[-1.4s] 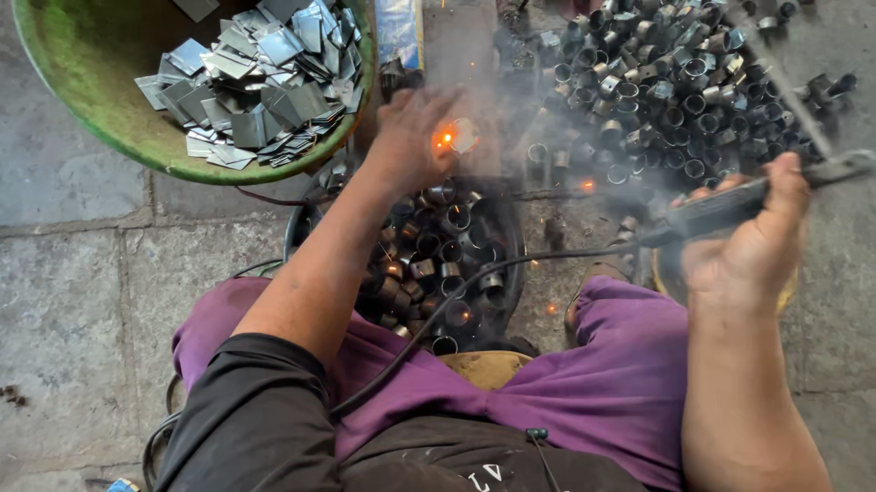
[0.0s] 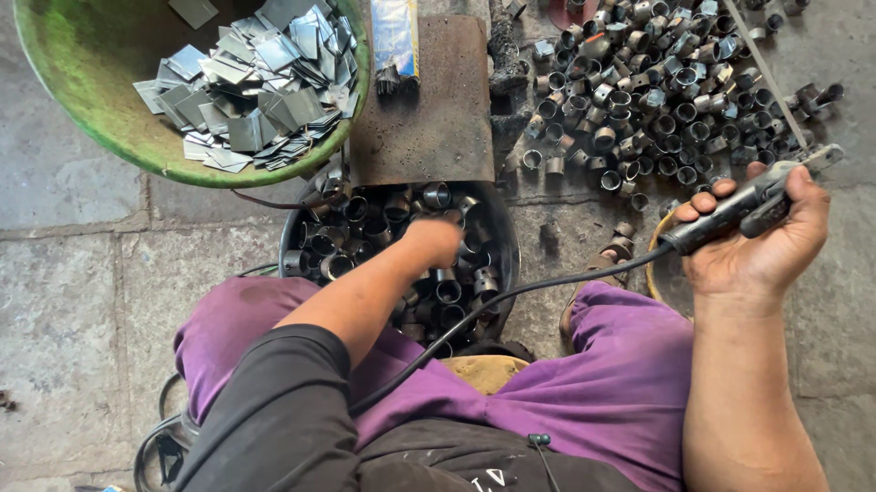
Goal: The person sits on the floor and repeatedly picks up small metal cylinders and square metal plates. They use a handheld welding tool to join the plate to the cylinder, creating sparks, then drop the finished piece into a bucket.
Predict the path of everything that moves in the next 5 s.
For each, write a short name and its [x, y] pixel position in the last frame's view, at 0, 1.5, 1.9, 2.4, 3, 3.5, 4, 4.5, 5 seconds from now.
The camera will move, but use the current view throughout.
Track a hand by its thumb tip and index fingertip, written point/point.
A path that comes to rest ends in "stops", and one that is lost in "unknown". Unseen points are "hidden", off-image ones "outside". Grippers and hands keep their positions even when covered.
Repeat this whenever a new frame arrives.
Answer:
welding electrode holder with rod: [746, 205] [721, 194] [703, 195] [709, 186] [661, 225] [630, 238] [625, 238] [624, 238] [618, 242]
left hand: [443, 256]/[450, 244] [307, 75]/[294, 47] [298, 81]/[285, 62] [447, 165]/[444, 138] [455, 166]/[445, 125] [457, 166]/[451, 155] [459, 171]/[452, 157] stops
right hand: [805, 177]/[757, 173] [718, 185]/[724, 167] [694, 186]/[703, 162] [665, 199]/[702, 162] [597, 252]/[655, 200] [574, 277]/[633, 213] [571, 276]/[628, 211] [568, 277]/[626, 211] [566, 282]/[617, 216]

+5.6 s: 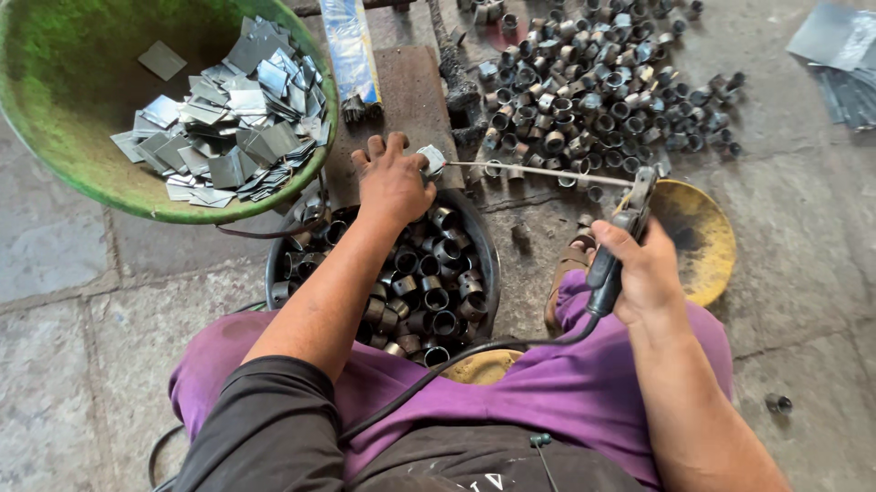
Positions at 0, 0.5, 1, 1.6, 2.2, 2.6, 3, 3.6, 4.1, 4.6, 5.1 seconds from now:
welding electrode holder with rod: [624, 235] [552, 283] [537, 287] [538, 283] [580, 223] [508, 265] [502, 268] [503, 266] [517, 262] [512, 259] [614, 202]
left hand: [429, 189]/[423, 171] [428, 192]/[425, 168] [420, 188]/[415, 148] [416, 181]/[409, 139] [423, 189]/[423, 164] [376, 159]/[365, 123] [389, 148]/[378, 111] [380, 144]/[386, 107] [385, 137]/[375, 103] [364, 145]/[378, 100] [424, 180]/[435, 115]
right hand: [600, 227]/[608, 219] [523, 297]/[557, 259] [513, 308]/[542, 268] [512, 302]/[541, 264] [530, 230]/[572, 212] [482, 280]/[509, 249] [479, 286]/[503, 253] [483, 287]/[499, 256] [488, 281]/[511, 256] [485, 286]/[510, 261] [571, 198]/[607, 188]

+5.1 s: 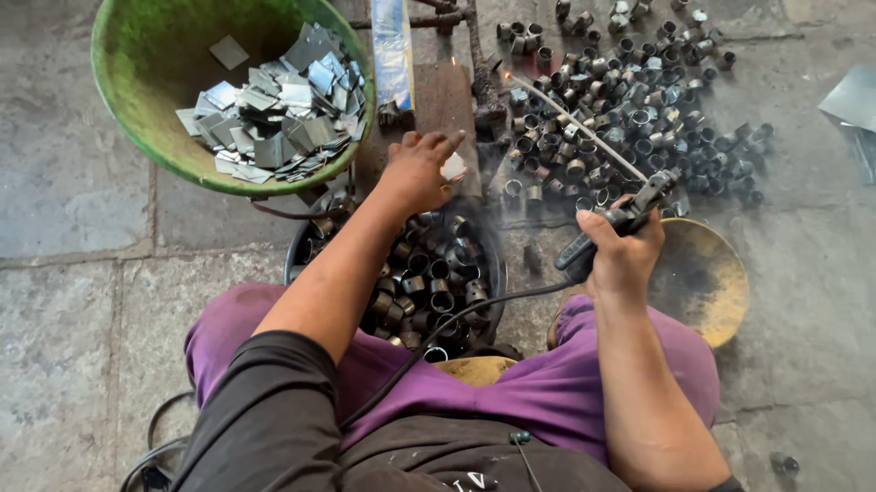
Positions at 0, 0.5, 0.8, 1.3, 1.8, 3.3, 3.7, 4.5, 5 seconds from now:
welding electrode holder with rod: [623, 219] [633, 217] [641, 215] [662, 217] [655, 213] [621, 221] [617, 223] [617, 227] [590, 238]
small metal cylinder: [450, 172] [454, 172] [449, 170] [464, 188] hidden hidden hidden hidden hidden
square metal plate: [453, 167] [457, 167] [452, 165] [466, 184] hidden hidden hidden hidden hidden
left hand: [445, 191]/[461, 132] [445, 178]/[475, 132] [438, 180]/[473, 124] [456, 208]/[490, 146] [474, 259]/[477, 229] [442, 175]/[434, 160] [340, 142]/[350, 117] [321, 152]/[318, 142] [436, 199]/[431, 175]
right hand: [582, 212]/[617, 205] [597, 208]/[630, 201] [608, 204]/[639, 198] [641, 200]/[663, 195] [634, 195]/[658, 193] [585, 215]/[616, 208] [583, 221]/[614, 212] [581, 225]/[611, 215] [548, 243]/[577, 218]

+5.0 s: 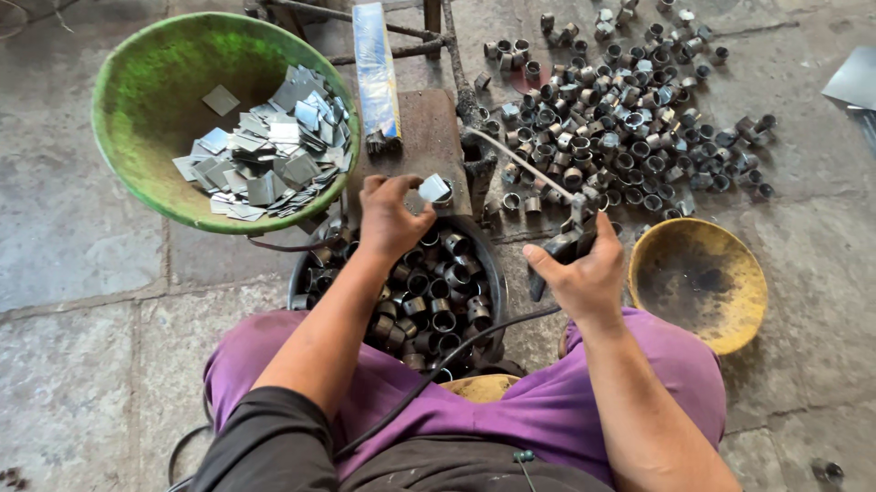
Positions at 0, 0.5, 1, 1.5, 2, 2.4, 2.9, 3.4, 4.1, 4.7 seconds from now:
welding electrode holder with rod: [572, 239] [568, 243] [544, 249] [542, 256] [542, 258] [541, 259] [542, 259] [546, 260] [552, 259] [525, 264]
left hand: [425, 208]/[419, 185] [430, 206]/[420, 172] [432, 200]/[420, 167] [432, 198]/[426, 176] [434, 199]/[428, 189] [436, 200]/[428, 190] [434, 201]/[423, 187] [419, 205]/[415, 191] [423, 191]/[423, 169] [382, 150]/[382, 127]
right hand: [529, 247]/[558, 219] [520, 259]/[552, 230] [509, 274]/[540, 244] [508, 281]/[537, 249] [510, 284]/[536, 250] [509, 285]/[535, 254] [511, 285]/[537, 257] [515, 289]/[540, 265] [514, 280]/[542, 246] [494, 290]/[517, 256]

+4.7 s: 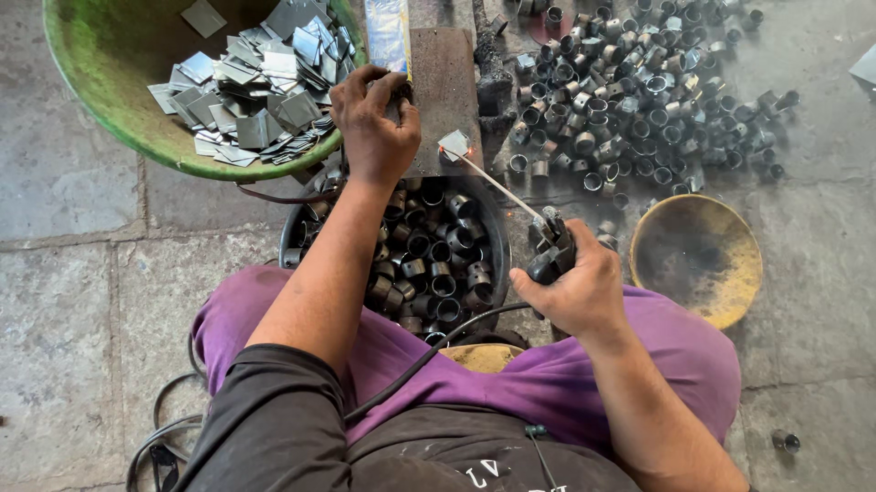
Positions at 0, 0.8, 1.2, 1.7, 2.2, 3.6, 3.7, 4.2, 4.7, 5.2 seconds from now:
welding electrode holder with rod: [552, 247] [561, 250] [579, 246] [575, 245] [630, 235] [656, 220] [648, 217] stops
small metal cylinder: hidden hidden hidden hidden hidden hidden hidden [485, 158] [466, 145] [488, 165]
left hand: [402, 107]/[403, 80] [401, 106]/[402, 84] [401, 104]/[400, 82] [400, 107]/[402, 84] [437, 146]/[440, 97] [443, 263]/[446, 256] [449, 262]/[453, 256] [464, 173]/[451, 145] [455, 179]/[458, 146] [437, 183]/[432, 151]
right hand: [516, 272]/[543, 237] [518, 265]/[547, 239] [534, 265]/[567, 234] [535, 264]/[568, 242] [577, 232]/[624, 216] [613, 214]/[655, 197] [604, 214]/[646, 197] stops

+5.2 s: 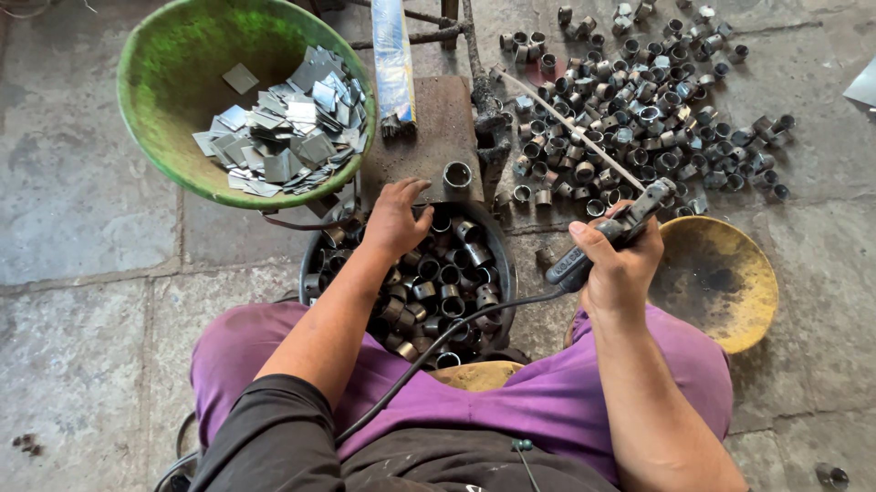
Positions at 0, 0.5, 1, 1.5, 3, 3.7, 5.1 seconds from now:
welding electrode holder with rod: [616, 231] [605, 232] [601, 234] [604, 239] [596, 257] [590, 265] [576, 271]
left hand: [431, 211]/[426, 183] [377, 159]/[371, 141] [330, 167]/[320, 157] [324, 172]/[315, 161] [451, 205]/[440, 167] [455, 204]/[438, 155] [452, 202]/[447, 191]
right hand: [578, 228]/[611, 214] [570, 233]/[601, 221] [562, 236]/[596, 225] [563, 237]/[598, 225] [549, 266]/[585, 254] [549, 275]/[580, 250] [540, 291]/[563, 257]

